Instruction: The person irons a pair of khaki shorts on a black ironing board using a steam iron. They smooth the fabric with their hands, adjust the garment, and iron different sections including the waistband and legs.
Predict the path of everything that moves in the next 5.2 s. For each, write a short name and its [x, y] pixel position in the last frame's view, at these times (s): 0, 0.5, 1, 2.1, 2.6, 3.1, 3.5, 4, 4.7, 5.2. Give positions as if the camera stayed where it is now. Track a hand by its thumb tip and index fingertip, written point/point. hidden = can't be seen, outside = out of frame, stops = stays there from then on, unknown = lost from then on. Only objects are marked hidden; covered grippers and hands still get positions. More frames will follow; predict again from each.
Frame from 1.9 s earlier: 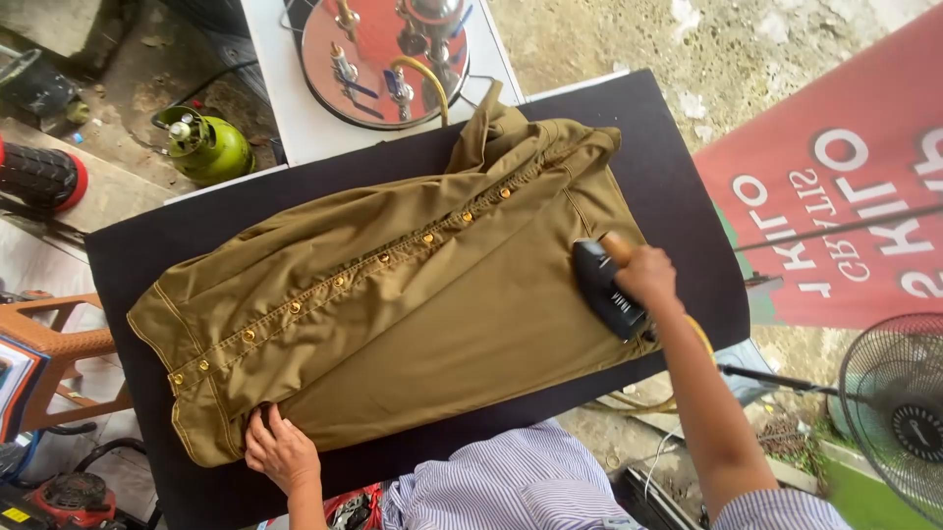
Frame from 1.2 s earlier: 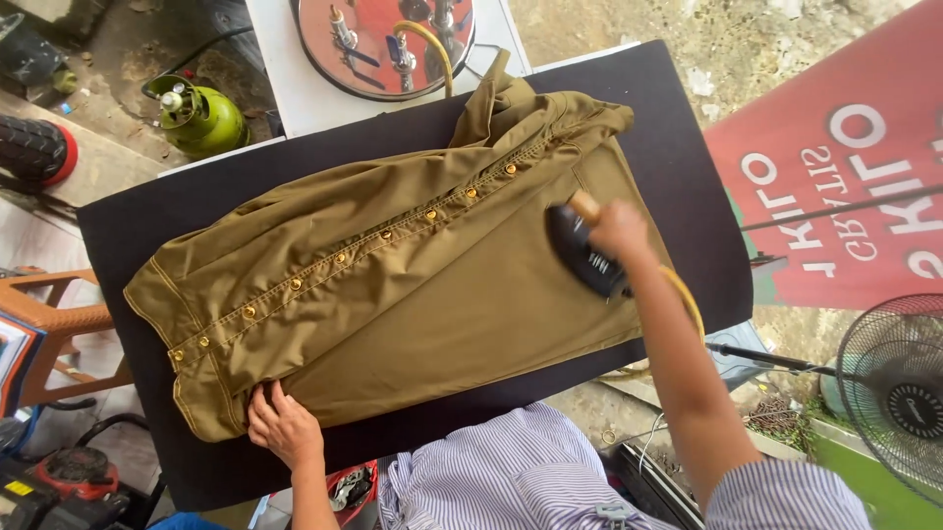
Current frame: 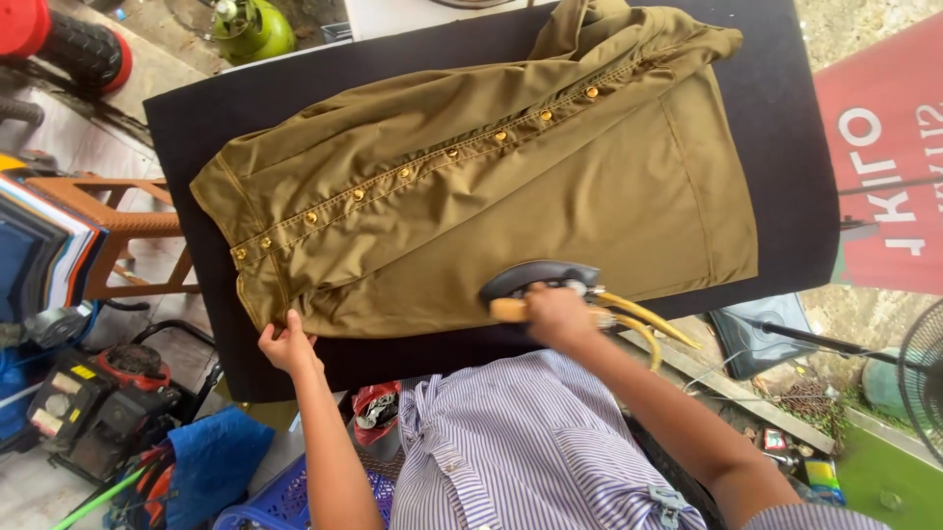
khaki garment with gold buttons: [479, 184] [484, 184] [484, 186] [464, 204] [472, 187] [461, 189] [463, 176] [527, 135] [531, 186] [511, 176]
steam iron with wooden handle: [536, 293] [522, 299] [448, 302] [738, 136] [779, 138] stops
left hand: [291, 309]/[266, 325] [259, 319]/[252, 326] [255, 314]/[247, 324] [303, 329]/[308, 334] [323, 318]/[324, 320] [293, 322]/[303, 303] [295, 319]/[313, 299] [380, 271]/[363, 277] [380, 337]/[383, 341] [371, 321]/[375, 323]
right hand: [543, 325]/[540, 316] [520, 331]/[517, 319] [437, 332]/[435, 322] [763, 111]/[784, 104] [800, 127]/[843, 54] [689, 228]/[713, 237] [681, 172]/[681, 160] outside/[939, 15] [898, 114]/[909, 86] [554, 217]/[558, 181]

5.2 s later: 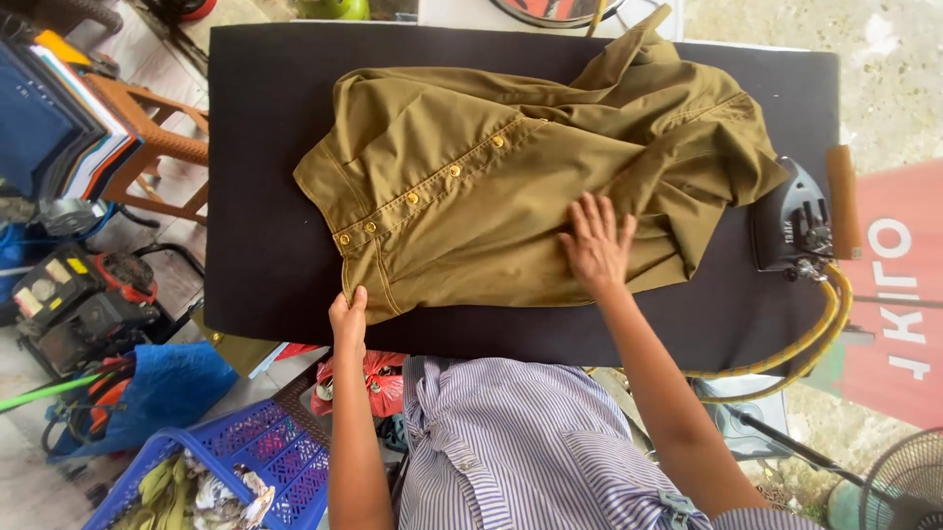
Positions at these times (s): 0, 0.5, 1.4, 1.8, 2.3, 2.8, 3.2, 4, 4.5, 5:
khaki garment with gold buttons: [530, 184] [530, 188] [519, 194] [518, 185] [516, 191] [514, 196] [516, 190] [533, 188] stops
steam iron with wooden handle: [797, 215] [797, 215] [797, 215] [797, 215] [797, 215] [777, 220] [754, 267] [719, 331] [730, 317] [711, 317]
left hand: [360, 286]/[363, 289] [373, 300]/[366, 305] [377, 313]/[381, 313] [376, 313]/[352, 305] [443, 264]/[442, 257] [438, 277]/[438, 260] [441, 276]/[438, 258] [656, 383]/[654, 365] [642, 387]/[632, 382] [639, 360]/[633, 387]
right hand: [561, 233]/[574, 201] [567, 309]/[579, 281] [573, 275]/[571, 254] [567, 274]/[578, 242] [565, 273]/[578, 240] [809, 187]/[829, 197] [773, 241]/[785, 259] [710, 368]/[712, 377] [710, 354]/[714, 364] [690, 356]/[695, 361]

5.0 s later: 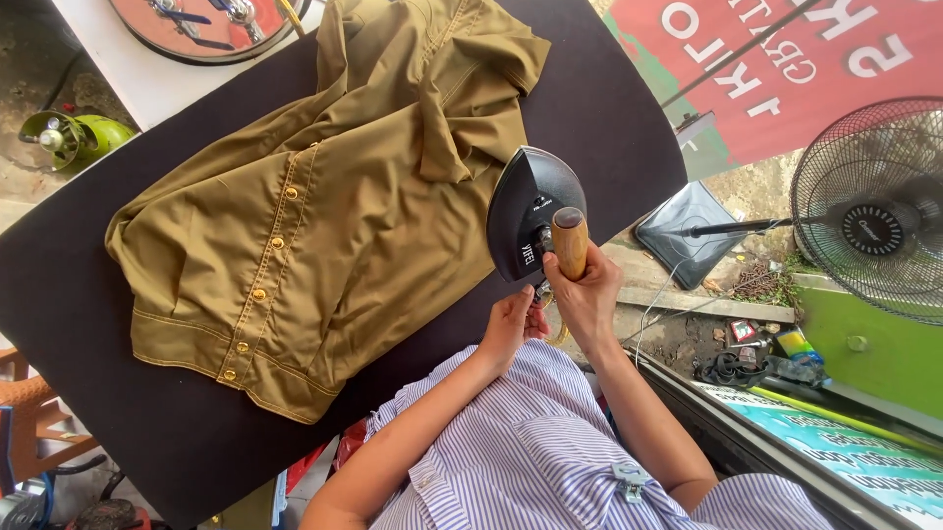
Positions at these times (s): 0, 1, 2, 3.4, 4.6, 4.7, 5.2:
steam iron with wooden handle: [539, 216] [532, 216] [564, 223] [639, 240] [562, 195] stops
left hand: [531, 283]/[544, 307] [531, 290]/[537, 309] [553, 300]/[560, 315] [554, 333]/[562, 336] [556, 276]/[572, 300] [559, 278]/[569, 301] [559, 284]/[569, 305]
right hand: [553, 257]/[558, 259] [546, 257]/[552, 261] [573, 260]/[581, 252] [664, 275]/[655, 256] [594, 247]/[594, 224] [593, 249]/[593, 229] [588, 252]/[587, 233]

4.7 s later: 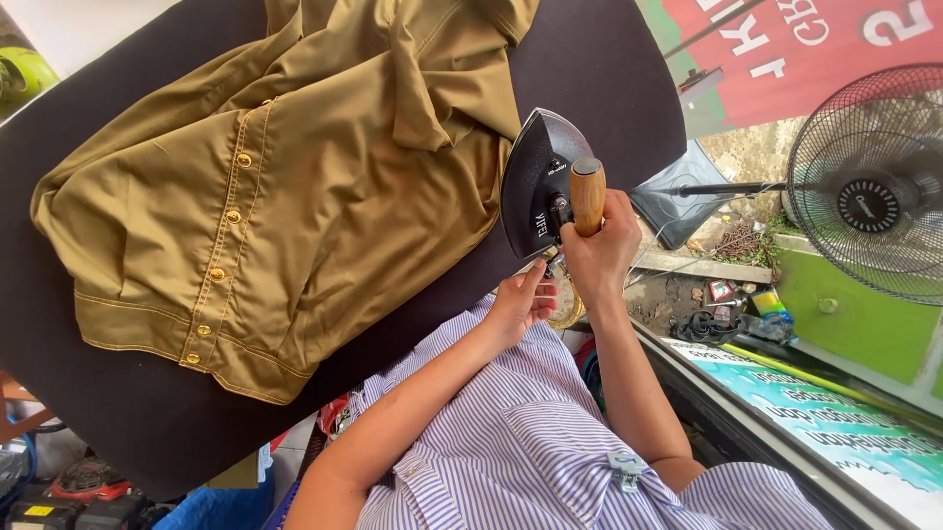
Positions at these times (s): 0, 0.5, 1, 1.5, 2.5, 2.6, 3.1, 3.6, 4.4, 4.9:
khaki garment with gold buttons: [295, 184] [295, 184] [295, 184] [295, 184] [279, 204] [280, 203] [281, 190] [238, 214] [236, 222] [245, 222]
steam iron with wooden handle: [550, 184] [546, 189] [534, 191] [588, 199] [541, 215] [495, 215] [412, 236] [374, 258] [404, 219] [402, 274]
left hand: [543, 258]/[552, 281] [542, 265]/[552, 286] [540, 266]/[546, 285] [554, 322]/[556, 331] [445, 271]/[437, 267] [393, 284]/[371, 258] [259, 359]/[275, 373] [240, 381]/[260, 388] stops
right hand: [581, 236]/[582, 214] [574, 239]/[575, 219] [564, 241]/[562, 221] [616, 241]/[606, 217] [570, 231]/[576, 221] [532, 225]/[535, 209] [421, 228]/[427, 218] [391, 266]/[390, 254] [412, 203]/[416, 192] [419, 274]/[426, 265]

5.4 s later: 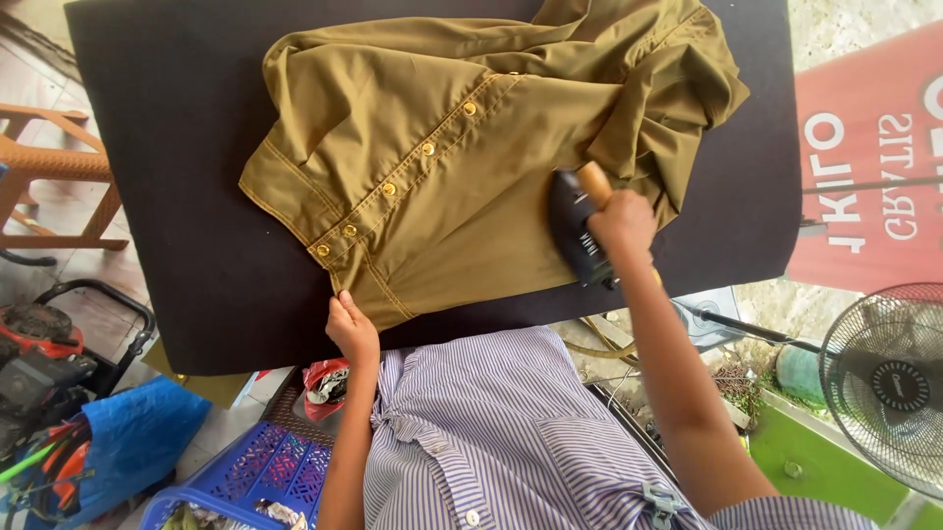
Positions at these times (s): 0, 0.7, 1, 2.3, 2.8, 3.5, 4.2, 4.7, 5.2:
steam iron with wooden handle: [584, 227] [587, 299] [611, 342] [406, 252] [490, 210] [371, 280] [380, 279] [443, 299] [433, 244]
left hand: [342, 292]/[349, 308] [341, 293]/[349, 307] [342, 293]/[349, 307] [316, 254]/[317, 263] [314, 253]/[316, 258] [314, 371]/[298, 373] [318, 348]/[323, 346] stops
right hand: [607, 216]/[609, 215] [596, 324]/[598, 312] [626, 362]/[623, 350] [409, 261]/[409, 253] [500, 203]/[506, 192] [369, 296]/[371, 286] [377, 303]/[379, 289] [451, 307]/[451, 294] [440, 247]/[444, 235]

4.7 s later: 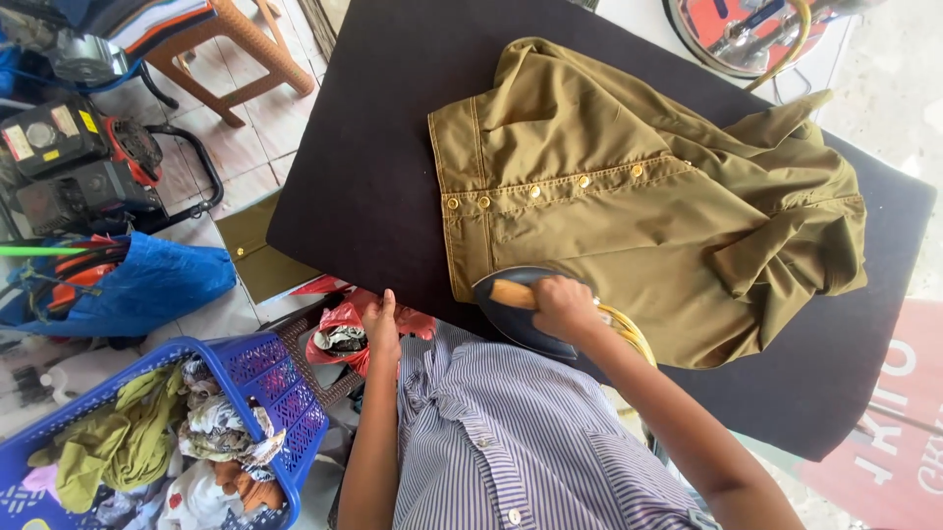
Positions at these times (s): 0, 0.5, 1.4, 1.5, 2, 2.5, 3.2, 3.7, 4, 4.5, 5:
khaki garment with gold buttons: [641, 203] [641, 203] [641, 218] [645, 215] [666, 215] [692, 216] [772, 233] [770, 246] [747, 256] [776, 325] [749, 278]
steam iron with wooden handle: [530, 306] [543, 257] [758, 390] [809, 392] [822, 337] [834, 342] [836, 350] stops
left hand: [386, 291]/[387, 289] [389, 288]/[388, 292] [444, 298]/[438, 288] [447, 292]/[441, 289] [460, 295]/[457, 299] [478, 283]/[471, 283] [599, 296]/[580, 243] [554, 236]/[527, 197] [481, 189]/[458, 156] [431, 238]/[413, 212] [596, 342]/[591, 337]
right hand: [543, 314]/[545, 305] [557, 260]/[562, 253] [789, 407]/[789, 398] [841, 410]/[839, 406] [864, 346]/[887, 339] [889, 349]/[908, 348] [576, 268]/[570, 240] [635, 255]/[619, 222] [585, 265]/[602, 233] [678, 397]/[667, 379] [815, 333]/[810, 338]

